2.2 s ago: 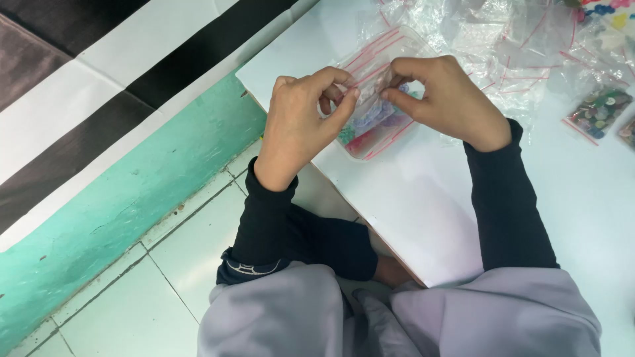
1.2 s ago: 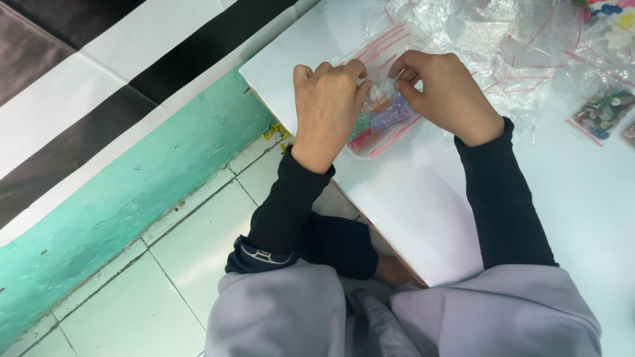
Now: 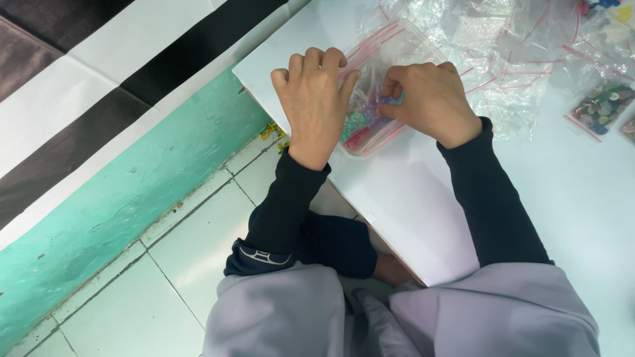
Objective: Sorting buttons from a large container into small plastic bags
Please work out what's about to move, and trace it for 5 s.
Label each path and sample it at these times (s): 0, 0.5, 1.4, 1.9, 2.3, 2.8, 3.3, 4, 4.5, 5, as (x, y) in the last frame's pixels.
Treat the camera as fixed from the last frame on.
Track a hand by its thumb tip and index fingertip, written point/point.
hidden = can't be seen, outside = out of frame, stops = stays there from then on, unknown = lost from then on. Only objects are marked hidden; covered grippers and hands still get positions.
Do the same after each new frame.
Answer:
left hand: (352, 70)/(340, 69) (358, 74)/(336, 64) (355, 93)/(328, 75) (348, 75)/(327, 56) (387, 75)/(366, 45) (447, 151)/(461, 144) (517, 190)/(533, 175) outside outside outside
right hand: (381, 110)/(390, 98) (384, 89)/(382, 94) (346, 113)/(374, 140) (358, 104)/(388, 132) (422, 78)/(421, 69) (464, 161)/(464, 153) (538, 207)/(548, 194) outside outside outside

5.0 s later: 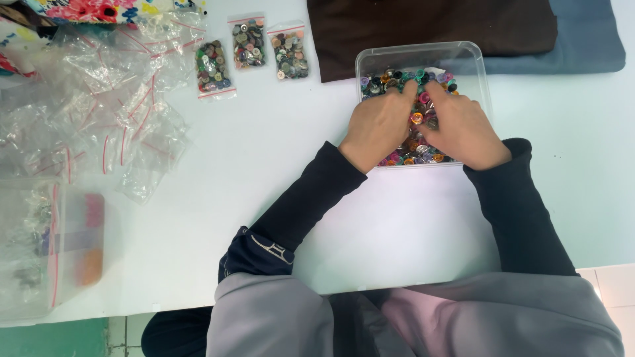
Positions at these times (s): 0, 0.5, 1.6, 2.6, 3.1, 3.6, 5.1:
dark round button: hidden hidden hidden hidden (399, 84) (353, 109) (291, 135)
dark round button: hidden hidden hidden hidden hidden (388, 106) (309, 128)
left hand: (397, 115)/(405, 96) (392, 99)/(416, 57) (407, 131)/(409, 108) (402, 108)/(404, 100) (408, 91)/(402, 81) (353, 114)/(349, 106) (289, 144)/(288, 140)
right hand: (422, 127)/(426, 96) (429, 93)/(433, 67) (432, 110)/(417, 91) (424, 104)/(421, 99) (415, 104)/(413, 96) (390, 105)/(392, 106) (311, 136)/(310, 128)

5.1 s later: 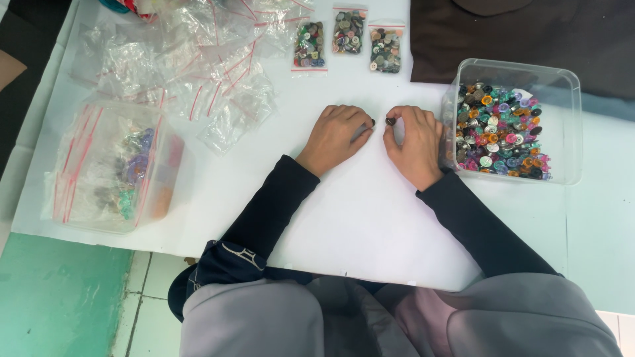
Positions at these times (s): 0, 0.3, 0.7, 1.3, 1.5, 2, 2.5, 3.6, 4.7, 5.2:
left hand: (368, 131)/(368, 127) (366, 128)/(369, 124) (371, 131)/(372, 125) (367, 126)/(370, 117) (367, 125)/(368, 117) (365, 125)/(366, 117) (368, 127)/(368, 110) (452, 146)/(452, 133) (461, 142)/(461, 135) (478, 130)/(490, 127)
right hand: (389, 128)/(391, 120) (390, 129)/(391, 121) (391, 129)/(391, 120) (391, 129)/(391, 121) (391, 130)/(391, 121) (390, 130)/(392, 121) (391, 129)/(395, 109) (462, 150)/(469, 135) (467, 142)/(476, 123) (463, 162)/(478, 159)

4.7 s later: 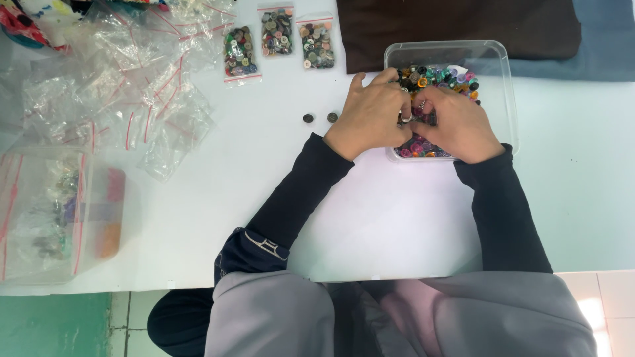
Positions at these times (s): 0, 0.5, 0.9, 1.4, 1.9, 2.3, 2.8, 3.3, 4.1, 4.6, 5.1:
dark round button: (308, 118) (308, 118) (308, 118) (308, 118) (308, 118) (308, 118) (308, 118) (268, 124) stops
dark round button: (332, 117) (332, 117) (332, 117) (332, 117) (332, 117) (332, 117) (332, 117) (332, 117) (300, 114) (306, 117) (306, 117)
dark round button: hidden hidden hidden (419, 99) (414, 79) (401, 75) (287, 108) hidden hidden hidden hidden
dark round button: hidden hidden hidden hidden (434, 85) (423, 90) (359, 142) (285, 138) hidden hidden (314, 118)
left hand: (404, 130)/(403, 123) (417, 116)/(427, 112) (405, 102)/(422, 90) (415, 97)/(425, 98) (407, 78)/(421, 75) (397, 82)/(401, 72) (290, 114)/(287, 103) (269, 133)/(269, 125) (269, 131)/(269, 122) stops
right hand: (413, 128)/(418, 107) (410, 149)/(424, 144) (424, 109)/(417, 101) (426, 97)/(421, 104) (430, 86)/(430, 85) (425, 91)/(415, 92) (354, 141)/(347, 139) (284, 138)/(280, 136) (287, 120)/(289, 115) (287, 124)/(288, 112) (307, 120)/(308, 119)

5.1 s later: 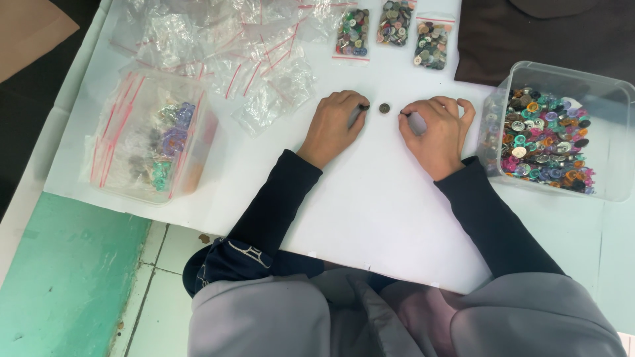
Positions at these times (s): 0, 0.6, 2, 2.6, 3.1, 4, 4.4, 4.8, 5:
large clear tub of mixed buttons: (564, 132) (564, 132) (552, 126) (552, 124) (567, 119) stops
dark round button: (364, 107) (363, 106) (385, 106) stops
dark round button: (404, 114) (407, 112) (431, 117) stops
left hand: (364, 113)/(368, 105) (363, 114)/(366, 104) (501, 122)/(509, 109) (507, 114)/(511, 120) (545, 103)/(533, 102) (573, 87)/(577, 64) (559, 88)/(549, 84) (559, 92)/(571, 80) (562, 88)/(571, 79)
right hand: (404, 114)/(406, 113) (405, 115)/(408, 113) (518, 136)/(523, 104) (524, 133)/(534, 120) (558, 109)/(553, 98) (568, 96)/(560, 97) (569, 112)/(560, 100) (565, 98)/(566, 91) (562, 105)/(567, 96)

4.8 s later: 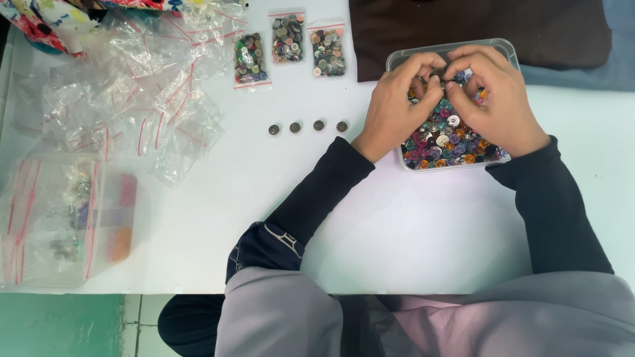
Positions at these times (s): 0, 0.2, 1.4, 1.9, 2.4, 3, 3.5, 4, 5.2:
dark round button: (437, 74) (437, 72) (329, 148) (323, 137) (323, 135) (323, 134) (319, 136) hidden (315, 135)
dark round button: (447, 82) (447, 85) (330, 153) (341, 140) (337, 139) (338, 139) (337, 141) (338, 145) hidden
left hand: (436, 84)/(442, 71) (436, 80)/(442, 70) (321, 151)/(322, 148) (320, 149)/(317, 145) (318, 146)/(319, 140) (316, 145)/(317, 139) (315, 143)/(313, 135) (363, 141)/(360, 124) (416, 110)/(422, 104)
right hand: (450, 85)/(448, 79) (452, 91)/(453, 83) (338, 154)/(339, 149) (347, 144)/(350, 143) (345, 143)/(345, 140) (347, 144)/(344, 140) (345, 145)/(343, 137) (391, 150)/(390, 148) (428, 128)/(430, 115)

